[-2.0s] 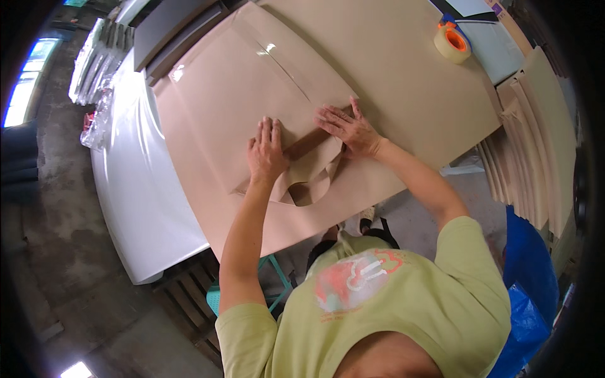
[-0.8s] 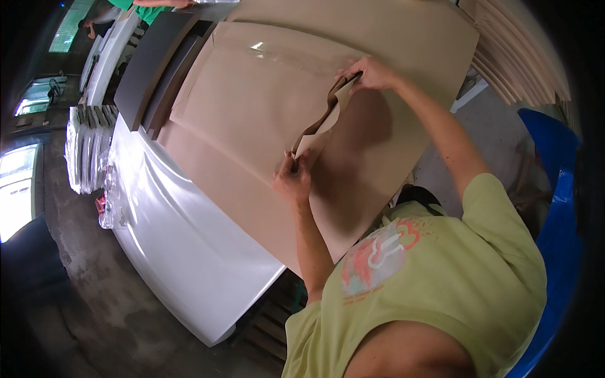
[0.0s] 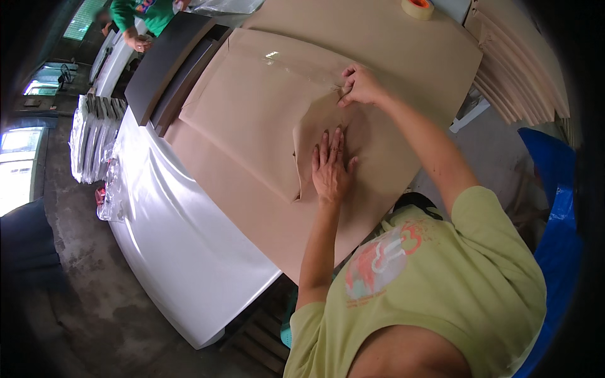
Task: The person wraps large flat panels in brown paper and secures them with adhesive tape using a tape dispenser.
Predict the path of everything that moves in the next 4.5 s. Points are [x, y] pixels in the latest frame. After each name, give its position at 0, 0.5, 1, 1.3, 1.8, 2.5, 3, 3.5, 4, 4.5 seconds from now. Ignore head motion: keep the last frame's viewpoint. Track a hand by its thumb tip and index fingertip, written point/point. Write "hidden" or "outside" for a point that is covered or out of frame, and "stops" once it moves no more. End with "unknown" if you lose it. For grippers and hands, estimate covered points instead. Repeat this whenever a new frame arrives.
brown paper-wrapped panel package: [274, 109] [275, 103] [280, 98] [274, 98] [277, 110] [268, 118] [276, 118] [276, 118] [275, 114] [289, 110]
blue and orange tape dispenser: [418, 7] [418, 7] [418, 7] [410, 10] [330, 19] [302, 124] [312, 99] [307, 109] [309, 104] [338, 57]
left hand: [356, 156]/[341, 130] [351, 144]/[336, 124] [324, 121]/[302, 118] [306, 117]/[285, 126] [308, 105]/[283, 116] [268, 149]/[278, 137] [281, 129]/[260, 151] [254, 190]/[235, 218] [271, 152]/[253, 160] [282, 140]/[267, 143]
right hand: [340, 103]/[348, 90] [339, 142]/[327, 117] [354, 41]/[345, 12] [416, 12]/outside [345, 5]/[314, 3] [314, 106]/[294, 121] [320, 86]/[306, 98] [307, 106]/[295, 113] [307, 99]/[294, 115] [333, 54]/[321, 68]

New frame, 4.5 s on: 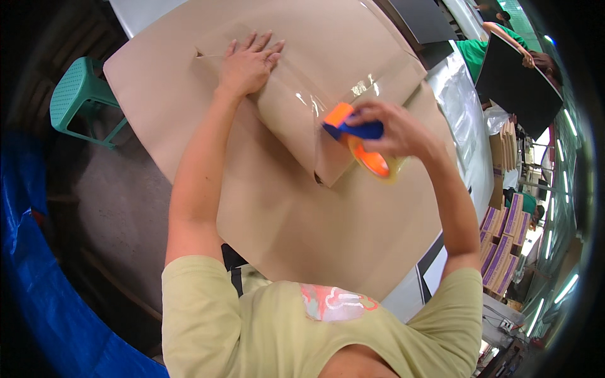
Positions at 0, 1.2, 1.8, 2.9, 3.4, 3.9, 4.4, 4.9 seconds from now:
brown paper-wrapped panel package: [312, 76] [331, 67] [322, 65] hidden [354, 44] hidden outside [358, 368]
blue and orange tape dispenser: [364, 142] [398, 274] [407, 299] stops
left hand: [278, 56]/[281, 41] [238, 44]/[226, 29] [225, 38]/[212, 33] unknown
right hand: [369, 142]/[354, 121] [406, 286]/[407, 277] [416, 270]/[421, 272] unknown

